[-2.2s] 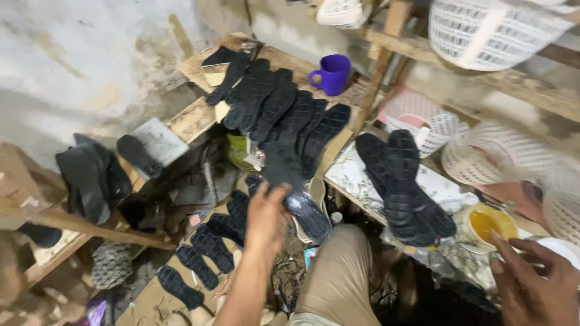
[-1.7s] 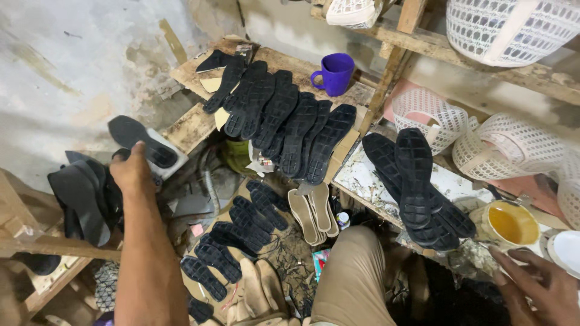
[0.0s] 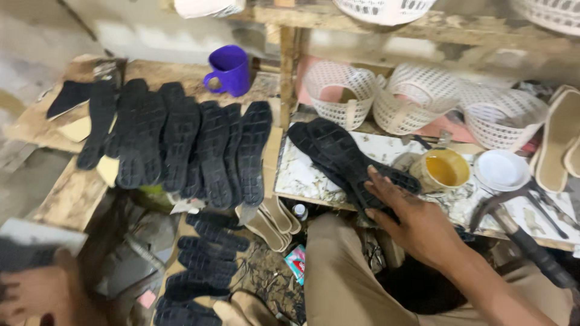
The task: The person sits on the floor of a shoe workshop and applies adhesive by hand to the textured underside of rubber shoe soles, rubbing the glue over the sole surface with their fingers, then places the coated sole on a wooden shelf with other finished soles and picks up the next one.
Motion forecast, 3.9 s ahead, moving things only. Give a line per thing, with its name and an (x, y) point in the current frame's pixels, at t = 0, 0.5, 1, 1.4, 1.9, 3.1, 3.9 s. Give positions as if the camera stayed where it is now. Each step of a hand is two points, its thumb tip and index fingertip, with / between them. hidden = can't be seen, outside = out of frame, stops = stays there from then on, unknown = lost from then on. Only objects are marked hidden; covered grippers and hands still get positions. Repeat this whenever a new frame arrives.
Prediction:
black rubber shoe sole: hidden hidden (40, 241) (58, 253) stops
black rubber shoe sole: (349, 165) (350, 164) (347, 164) (352, 167) (332, 185) (399, 209) (380, 197)
right hand: (374, 216)/(372, 166) (372, 215)/(370, 168) (371, 216)/(369, 180) (384, 209)/(388, 166) (449, 197)/(447, 166) (488, 230)/(474, 217) (486, 232)/(469, 226)

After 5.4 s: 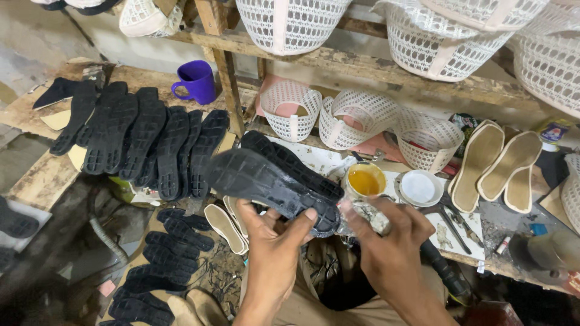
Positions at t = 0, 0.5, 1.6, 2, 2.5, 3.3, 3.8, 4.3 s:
black rubber shoe sole: (272, 190) (310, 193) (314, 248) (320, 241) (317, 238) (311, 225) (325, 235) (314, 222)
left hand: (311, 214)/(268, 187) (286, 206)/(255, 172) (315, 237)/(314, 211) (321, 239)/(326, 210) (318, 232)/(321, 206) (316, 239)/(304, 201) (322, 249)/(319, 210) (318, 230)/(310, 194)
right hand: (366, 229)/(344, 208) (373, 227)/(363, 201) (357, 190)/(364, 187) (360, 220)/(351, 193) (361, 233)/(333, 226) (359, 197)/(362, 173) (357, 215)/(345, 192) (353, 224)/(340, 224)

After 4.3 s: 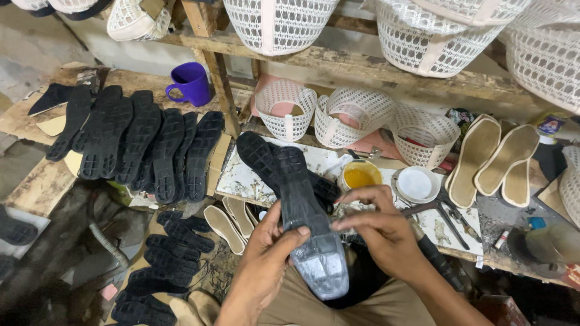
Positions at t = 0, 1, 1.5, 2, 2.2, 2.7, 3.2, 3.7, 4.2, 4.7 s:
black rubber shoe sole: (308, 222) (272, 197) (256, 191) (311, 164) (306, 222) (308, 236) (303, 223) (277, 225) (183, 260) (18, 198)
black rubber shoe sole: (263, 163) (263, 163) (263, 163) (263, 163) (263, 163) (263, 163) (263, 163) (263, 163) (220, 192) (217, 182)
left hand: (312, 230)/(304, 194) (293, 214)/(267, 183) (293, 209)/(248, 183) (287, 210)/(256, 166) (311, 214)/(303, 185) (303, 219)/(300, 190) (310, 233)/(305, 204) (273, 215)/(268, 193) (151, 260)/(150, 261) outside
right hand: (348, 223)/(333, 224) (348, 236)/(316, 228) (348, 246)/(324, 222) (375, 235)/(353, 207) (364, 219)/(345, 201) (350, 232)/(328, 221) (341, 223)/(336, 182) (335, 250)/(304, 237) (295, 234)/(283, 196) (288, 230)/(282, 191)

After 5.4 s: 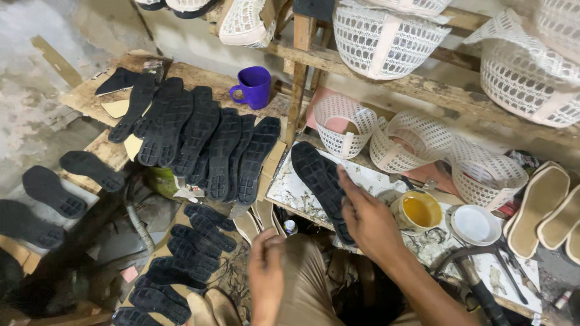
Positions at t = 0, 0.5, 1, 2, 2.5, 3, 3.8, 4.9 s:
black rubber shoe sole: (324, 188) (343, 218) (356, 235) (422, 261) (412, 250) (410, 240) (446, 295) (421, 289)
left hand: (275, 246)/(275, 232) (325, 225)/(330, 223) (349, 241)/(343, 226) (381, 244)/(375, 232) (387, 244)/(362, 224) (410, 255)/(376, 212) (395, 256)/(387, 230) (386, 280)/(386, 244)
right hand: (338, 209)/(338, 169) (361, 261)/(368, 203) (427, 217)/(426, 214) (444, 282)/(430, 279) (446, 297)/(427, 276) (437, 301)/(423, 279) (447, 276)/(428, 264) (424, 252)/(413, 228)

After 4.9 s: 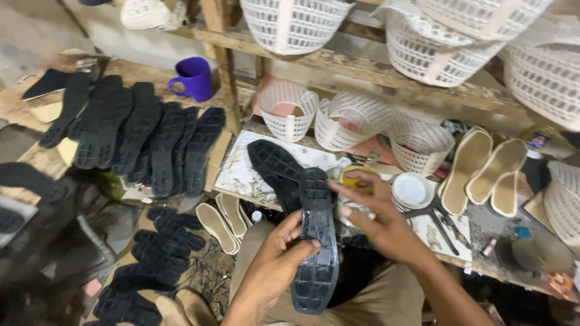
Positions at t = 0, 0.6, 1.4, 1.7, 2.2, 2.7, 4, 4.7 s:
black rubber shoe sole: (316, 240) (308, 228) (272, 199) (252, 191) (287, 170) (312, 228) (128, 256) outside
black rubber shoe sole: (281, 177) (281, 177) (281, 177) (281, 177) (281, 177) (281, 177) (251, 190) (228, 184)
left hand: (314, 245)/(316, 213) (305, 228)/(293, 194) (287, 211)/(261, 179) (281, 206)/(245, 180) (276, 205)/(255, 164) (308, 210)/(310, 192) (104, 247)/(111, 249) (33, 264)/(25, 257)
right hand: (347, 215)/(336, 194) (349, 226)/(324, 213) (332, 230)/(311, 218) (329, 248)/(303, 231) (354, 206)/(361, 192) (359, 217)/(331, 203) (296, 225)/(291, 183) (282, 228)/(268, 202)

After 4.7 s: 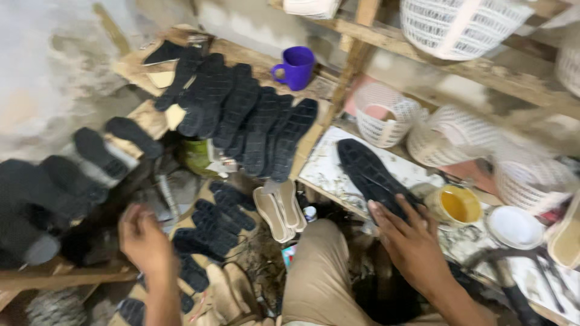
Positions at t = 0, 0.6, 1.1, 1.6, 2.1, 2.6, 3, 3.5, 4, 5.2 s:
black rubber shoe sole: (373, 184) (365, 202) (443, 225) (503, 244) (485, 229) (468, 219) (556, 267) (537, 286) (496, 300) (554, 260)
left hand: (147, 213)/(141, 205) (356, 212)/(344, 203) (396, 234)/(398, 218) (427, 237)/(426, 224) (417, 222)/(397, 208) (430, 231)/(387, 198) (443, 240)/(419, 196) (437, 230)/(428, 209) (422, 274)/(424, 244) (452, 271)/(445, 225)
right hand: (381, 236)/(376, 206) (430, 241)/(440, 203) (478, 214)/(475, 207) (469, 257)/(463, 230) (477, 282)/(467, 257) (456, 293)/(441, 267) (492, 273)/(492, 243) (446, 291)/(458, 244) (452, 217)/(454, 208) (474, 262)/(476, 238)

